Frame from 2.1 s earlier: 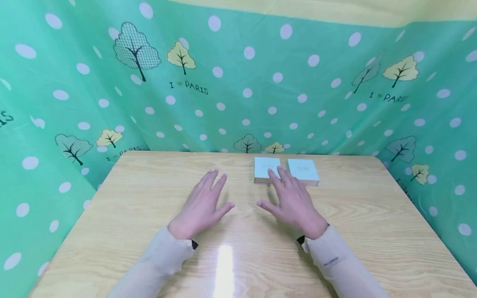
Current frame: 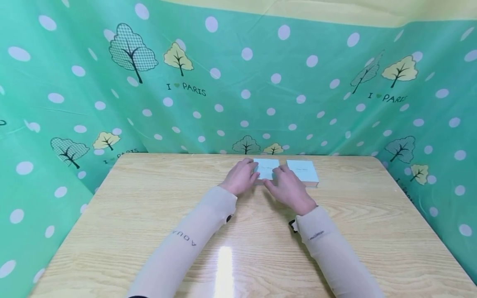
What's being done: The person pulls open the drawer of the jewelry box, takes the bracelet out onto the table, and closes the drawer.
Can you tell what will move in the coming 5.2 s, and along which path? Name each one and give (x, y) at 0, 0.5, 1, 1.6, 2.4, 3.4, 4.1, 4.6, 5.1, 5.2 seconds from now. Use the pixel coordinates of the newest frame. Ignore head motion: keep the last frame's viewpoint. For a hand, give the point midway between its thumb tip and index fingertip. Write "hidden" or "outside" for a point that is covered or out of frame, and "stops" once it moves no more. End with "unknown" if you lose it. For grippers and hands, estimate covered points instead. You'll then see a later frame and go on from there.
right hand: (267, 177) (268, 178) (269, 178) (268, 179) (268, 180) (269, 179) (271, 184) stops

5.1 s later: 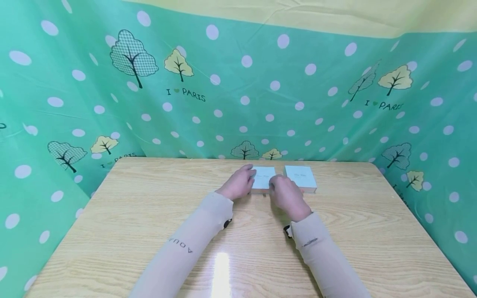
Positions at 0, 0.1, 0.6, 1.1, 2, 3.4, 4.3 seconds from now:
light blue jewelry box: (262, 179) (263, 179) (262, 180) (262, 181) (261, 182) (258, 185) (256, 187)
right hand: (270, 191) (270, 191) (269, 190) (268, 191) (269, 194) (264, 196) (262, 197)

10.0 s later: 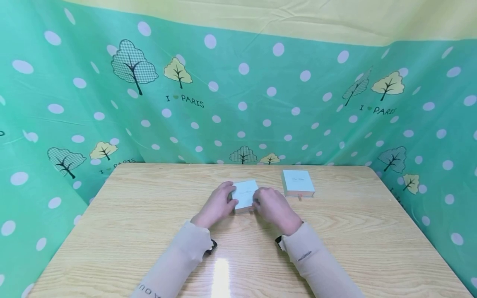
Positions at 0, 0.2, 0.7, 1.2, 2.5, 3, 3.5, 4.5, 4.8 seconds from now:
light blue jewelry box: (245, 195) (244, 196) (243, 196) (242, 197) (239, 200) stops
right hand: (251, 205) (250, 206) (249, 207) (248, 207) (245, 210) (244, 211) (243, 212) (246, 208) (246, 208)

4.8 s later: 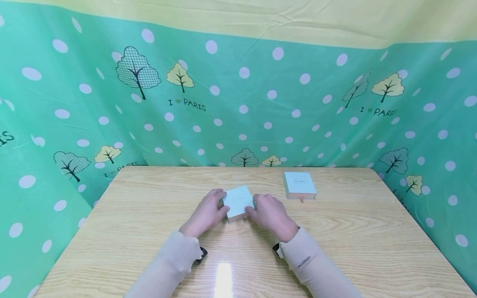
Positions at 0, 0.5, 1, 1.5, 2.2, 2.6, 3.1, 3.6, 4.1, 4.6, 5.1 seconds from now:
light blue jewelry box: (238, 203) (238, 203) (236, 204) (235, 203) (234, 204) (232, 204) (230, 204) (229, 205) stops
right hand: (247, 210) (247, 210) (247, 211) (246, 211) (243, 211) (242, 211) (240, 209) (238, 207) stops

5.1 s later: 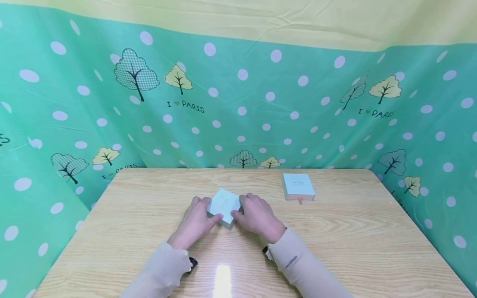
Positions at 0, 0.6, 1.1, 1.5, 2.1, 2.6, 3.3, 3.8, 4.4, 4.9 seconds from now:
right hand: (233, 209) (233, 212) (231, 214) (230, 213) (228, 216) (227, 217) stops

